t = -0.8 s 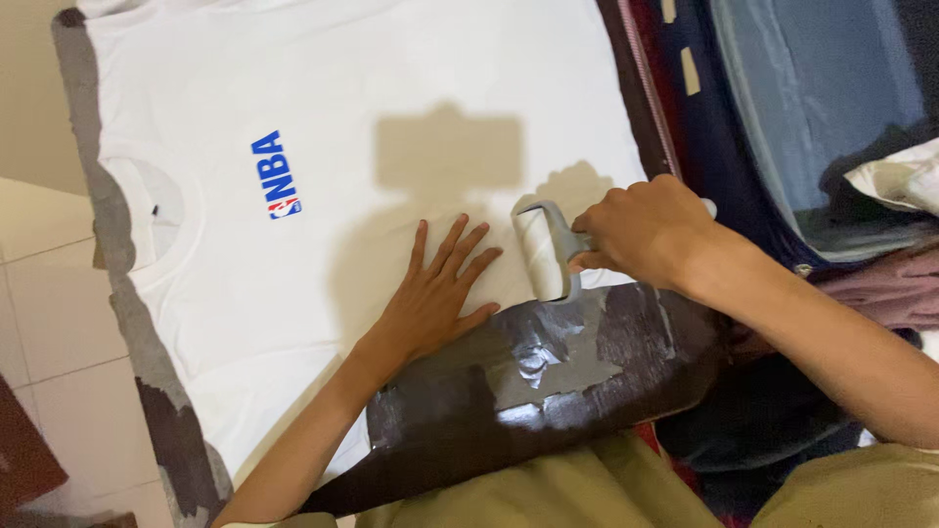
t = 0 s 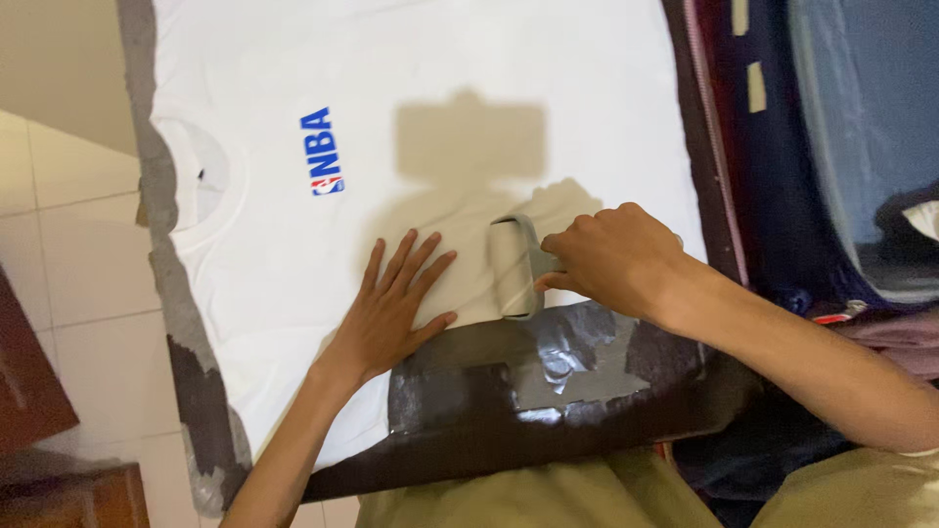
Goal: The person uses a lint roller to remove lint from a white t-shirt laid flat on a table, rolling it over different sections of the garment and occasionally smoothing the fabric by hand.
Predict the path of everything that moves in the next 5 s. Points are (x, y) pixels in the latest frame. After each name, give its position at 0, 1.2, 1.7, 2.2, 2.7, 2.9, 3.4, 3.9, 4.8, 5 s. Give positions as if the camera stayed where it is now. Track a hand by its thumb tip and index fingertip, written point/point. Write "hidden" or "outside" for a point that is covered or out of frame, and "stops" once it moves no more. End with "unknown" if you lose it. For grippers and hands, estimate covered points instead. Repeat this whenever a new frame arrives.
gray-handled lint roller: (522, 267) (327, 292) (242, 301) (340, 197) (480, 79) (489, 47) (408, 135) (396, 258) (360, 272) (367, 276)
white NBA t-shirt: (411, 161) (411, 161) (411, 161) (411, 161) (415, 141) (424, 112) (407, 127) stops
left hand: (453, 316)/(449, 251) (237, 325)/(235, 276) (185, 324)/(179, 287) (237, 270)/(222, 234) (355, 207)/(345, 156) (364, 170)/(353, 122) (316, 252)/(297, 200) (290, 277)/(271, 226) (245, 279)/(235, 237) (250, 283)/(241, 239)
right hand: (543, 292)/(569, 265) (344, 315)/(384, 288) (263, 320)/(294, 287) (366, 225)/(391, 197) (495, 115)/(528, 81) (506, 82)/(530, 57) (441, 163)/(456, 139) (430, 269)/(430, 224) (382, 295)/(418, 267) (387, 298)/(422, 270)

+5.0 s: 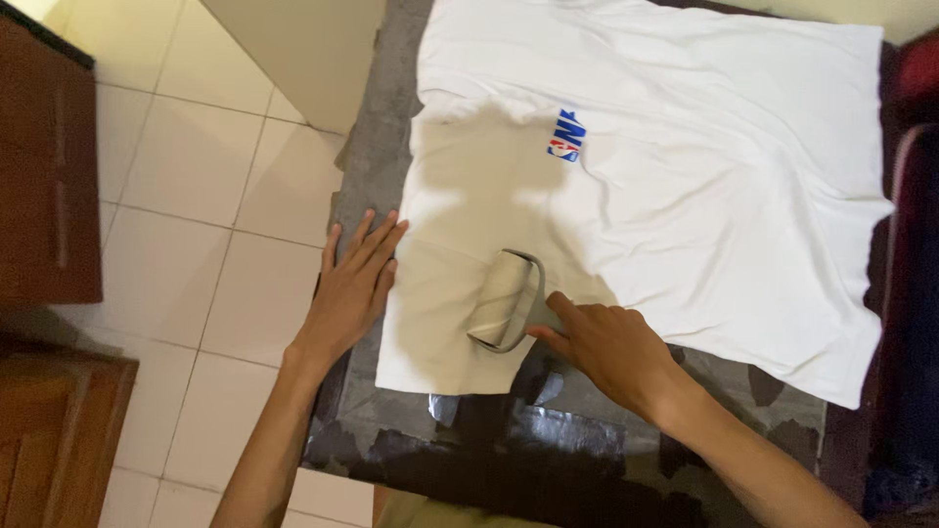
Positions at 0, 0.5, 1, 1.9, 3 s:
gray-handled lint roller: (512, 302) (457, 282) (406, 259) (497, 325) (447, 290)
left hand: (394, 266)/(403, 221) (374, 253)/(393, 225) (349, 253)/(352, 227) (392, 308)/(395, 259) (373, 312)/(387, 261)
right hand: (532, 333)/(566, 315) (480, 313)/(509, 294) (428, 290)/(458, 271) (523, 366)/(552, 335) (475, 323)/(501, 302)

